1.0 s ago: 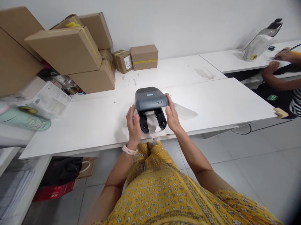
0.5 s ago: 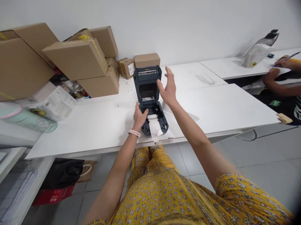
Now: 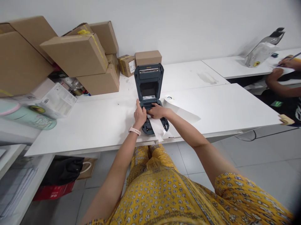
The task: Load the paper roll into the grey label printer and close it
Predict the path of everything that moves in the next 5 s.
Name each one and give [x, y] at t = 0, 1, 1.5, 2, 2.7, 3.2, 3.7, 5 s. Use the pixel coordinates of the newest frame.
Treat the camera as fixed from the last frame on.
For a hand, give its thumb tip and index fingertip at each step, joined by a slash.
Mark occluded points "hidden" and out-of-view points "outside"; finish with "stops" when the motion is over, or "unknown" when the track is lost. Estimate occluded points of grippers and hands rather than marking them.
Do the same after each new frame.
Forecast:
grey label printer: [151, 105] [151, 104] [151, 104] [152, 104] [151, 103] [151, 104] [151, 103] [153, 114]
large white paper roll: [169, 101] [169, 101] [169, 101] [172, 91] [149, 112] [152, 111] [152, 111] hidden
small white paper roll: [151, 116] [177, 106] [175, 106] stops
left hand: [144, 108]/[138, 99] [143, 108]/[139, 100] [143, 108]/[140, 99] [143, 108]/[139, 100] [143, 108]/[137, 101] [144, 108]/[143, 102] [164, 123]/[161, 119] unknown
right hand: [151, 116]/[148, 116] [174, 109]/[175, 105] [173, 105]/[171, 95] [170, 92]/[165, 86] [148, 118]/[145, 110] [151, 60]/[149, 59] [148, 59]/[149, 68] [161, 120]/[165, 112]

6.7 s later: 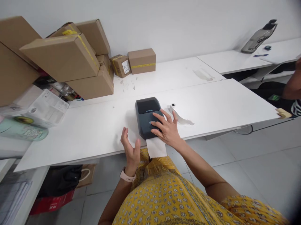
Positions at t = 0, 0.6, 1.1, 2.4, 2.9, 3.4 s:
grey label printer: [150, 117] [150, 117] [150, 116] [147, 107] stops
large white paper roll: [149, 113] [149, 113] [149, 113] [149, 113] [148, 114] [164, 96]
right hand: [150, 129]/[149, 125] [159, 128]/[158, 118] [162, 129]/[162, 114] [144, 72]/[148, 51] [150, 118]/[142, 112] [168, 107]/[154, 91]

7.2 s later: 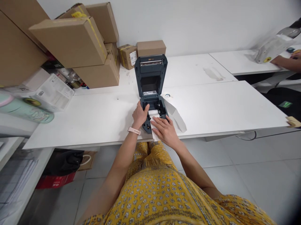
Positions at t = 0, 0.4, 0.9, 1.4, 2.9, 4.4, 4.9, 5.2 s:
grey label printer: hidden [152, 98] [153, 102] [154, 111] [155, 111] [153, 102] [153, 100] [152, 99]
right hand: [153, 128]/[149, 122] [160, 122]/[155, 123] [168, 53]/[154, 61] [165, 127]/[158, 119] [161, 122]/[156, 117] [165, 80]/[169, 64] [163, 79]/[162, 73] [155, 107]/[150, 107]

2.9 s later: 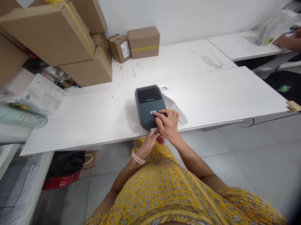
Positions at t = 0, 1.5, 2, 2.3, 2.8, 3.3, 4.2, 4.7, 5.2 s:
grey label printer: [151, 107] [148, 97] [149, 95] stops
large white paper roll: [165, 91] [165, 91] [165, 91] [165, 91] [165, 91] [165, 91] [165, 91] [162, 84] [148, 104]
small white paper roll: [150, 109] [150, 109] [150, 109] [150, 108] [149, 107] [191, 102] [173, 102] stops
left hand: [162, 127]/[162, 137] [140, 95]/[133, 89] [145, 99]/[136, 91] [144, 100]/[135, 90] [140, 100]/[135, 88] [140, 100]/[135, 89] [139, 100]/[137, 91] [139, 100]/[134, 92] [139, 100]/[133, 92]
right hand: [158, 118]/[153, 113] [159, 72]/[163, 53] [158, 71]/[156, 64] [151, 102]/[146, 103] [152, 111]/[144, 105] [187, 106]/[190, 100] [165, 97]/[162, 86] [156, 94]/[152, 82] [151, 111]/[143, 102]

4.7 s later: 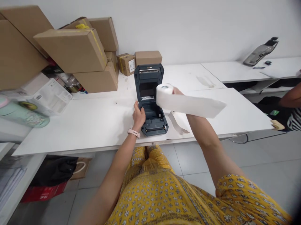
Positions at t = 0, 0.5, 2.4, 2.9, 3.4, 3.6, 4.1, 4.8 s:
grey label printer: [151, 104] [150, 103] [152, 110] [152, 115] stops
large white paper roll: [165, 96] [151, 112] stops
left hand: [142, 108]/[138, 100] [142, 109]/[137, 100] [153, 132]/[142, 122] [147, 126]/[138, 118] [151, 124]/[144, 117] [151, 123]/[145, 116] [156, 142]/[155, 143] [145, 136]/[145, 139]
right hand: [159, 103]/[155, 94] [152, 119]/[145, 110] [167, 89]/[156, 84] [165, 131]/[159, 123] unknown

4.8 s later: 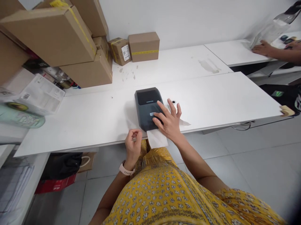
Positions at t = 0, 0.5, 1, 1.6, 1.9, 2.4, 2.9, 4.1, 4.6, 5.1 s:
grey label printer: [150, 109] [150, 109] [151, 108] [147, 98] stops
large white paper roll: [149, 106] [149, 106] [149, 106] [149, 106] [149, 106] [147, 106] [151, 106] [163, 89] stops
small white paper roll: [174, 103] [174, 103] [174, 103] [174, 103] [174, 103] [174, 103] [174, 103] [174, 103] [172, 104] [161, 96]
left hand: [142, 132]/[143, 135] [151, 128]/[138, 115] [142, 124]/[136, 111] [142, 102]/[134, 96] [140, 102]/[135, 97] stops
right hand: [153, 118]/[152, 117] [157, 124]/[158, 113] [167, 119]/[166, 105] [149, 53]/[153, 41] [148, 71]/[147, 59] [147, 112]/[140, 100] [157, 114]/[143, 96] [165, 91]/[165, 79] [176, 108]/[174, 103] [161, 103]/[159, 100]

